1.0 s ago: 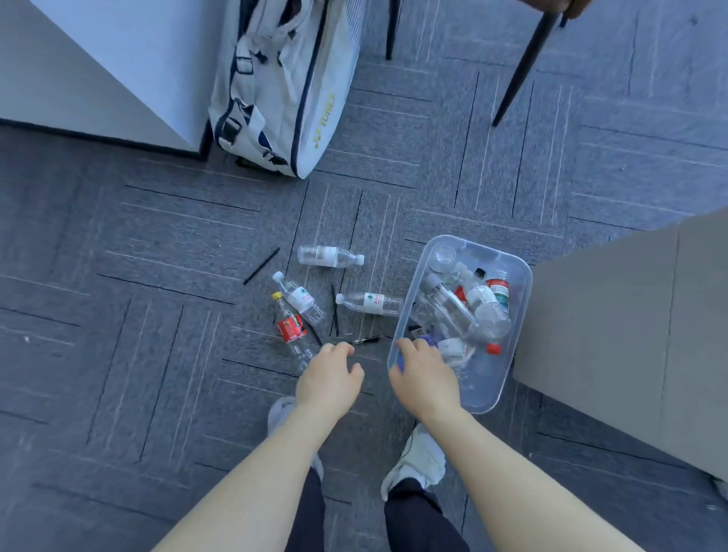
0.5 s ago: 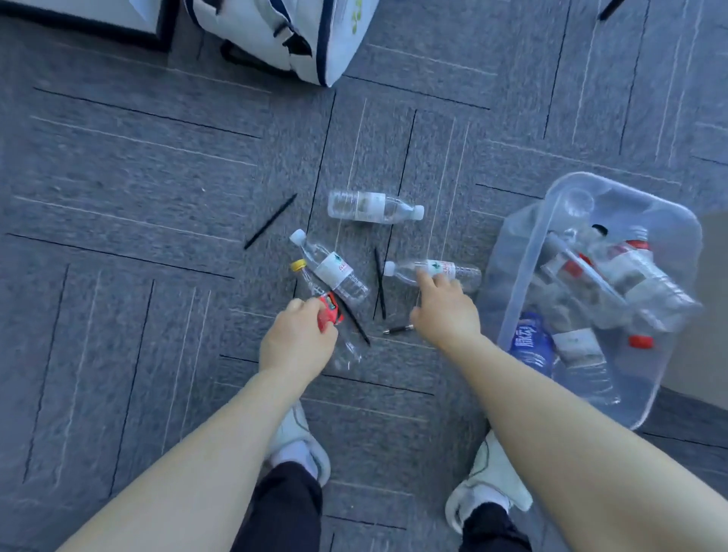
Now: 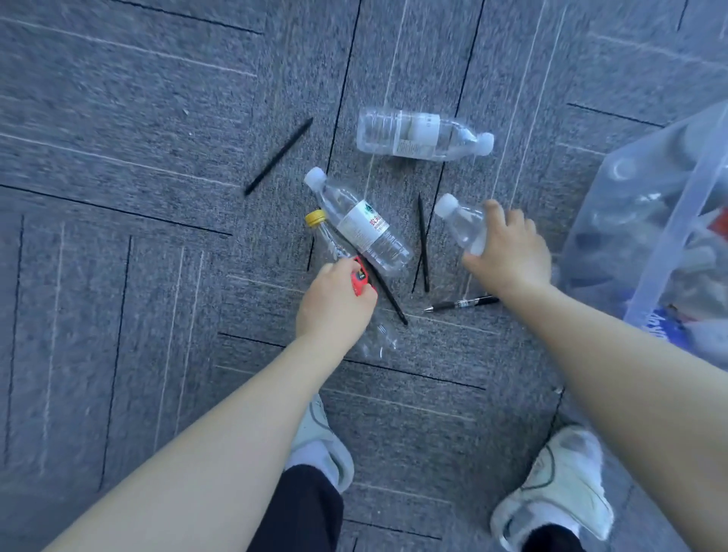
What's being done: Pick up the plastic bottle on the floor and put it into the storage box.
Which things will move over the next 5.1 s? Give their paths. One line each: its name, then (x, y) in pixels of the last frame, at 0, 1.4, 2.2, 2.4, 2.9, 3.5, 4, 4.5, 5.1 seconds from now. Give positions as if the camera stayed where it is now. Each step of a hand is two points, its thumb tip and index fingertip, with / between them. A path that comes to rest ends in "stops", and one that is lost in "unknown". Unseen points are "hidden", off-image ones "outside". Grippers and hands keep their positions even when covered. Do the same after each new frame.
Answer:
clear bottle with white, green and red label: (363, 225) (599, 322) (707, 310) (714, 295) stops
clear bottle with white, green and red label: (491, 239) outside outside outside stops
clear bottle with pale white label: (422, 134) (422, 134) (422, 134) (422, 134) (422, 134) (429, 191) (467, 260) (582, 317) outside
red-label bottle with yellow cap: (355, 279) (355, 279) (355, 279) (355, 279) (355, 279) (355, 279) (348, 284) (377, 357) outside
left hand: (365, 281)/(360, 267) outside/(677, 223) outside outside (405, 256)/(393, 247) (310, 287)/(309, 284) (364, 271)/(317, 282) (406, 350)/(338, 319) outside
right hand: (473, 248)/(491, 205) outside outside outside (529, 195)/(526, 137) (421, 214)/(429, 162) (455, 277)/(489, 231) (561, 343)/(615, 270) outside

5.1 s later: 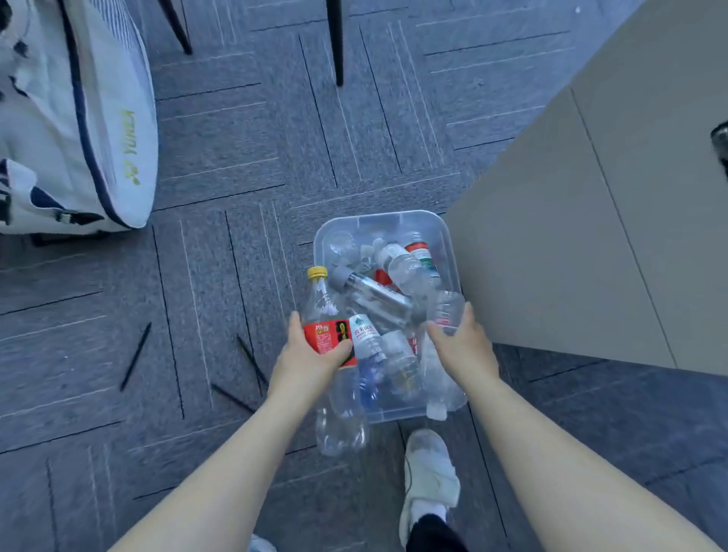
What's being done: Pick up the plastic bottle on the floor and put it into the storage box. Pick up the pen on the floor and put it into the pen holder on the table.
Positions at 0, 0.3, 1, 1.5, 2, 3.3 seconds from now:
clear bottle with pale white label: (440, 347) (436, 317) (436, 317) hidden hidden hidden
red-label bottle with yellow cap: (331, 351) (367, 317) (358, 277) hidden hidden hidden
slim black pen: (135, 356) (135, 356) (135, 356) (135, 356) (173, 386) hidden
slim black pen: (253, 360) (253, 360) (253, 360) (253, 360) (282, 368) hidden
left hand: (348, 340)/(293, 310) (388, 304)/(359, 300) (278, 329)/(275, 329) (142, 368)/(119, 360) (174, 386)/(176, 378) unknown
right hand: (428, 320)/(470, 302) (452, 343)/(466, 324) (307, 346)/(311, 332) (244, 366)/(262, 344) (277, 371)/(284, 369) unknown

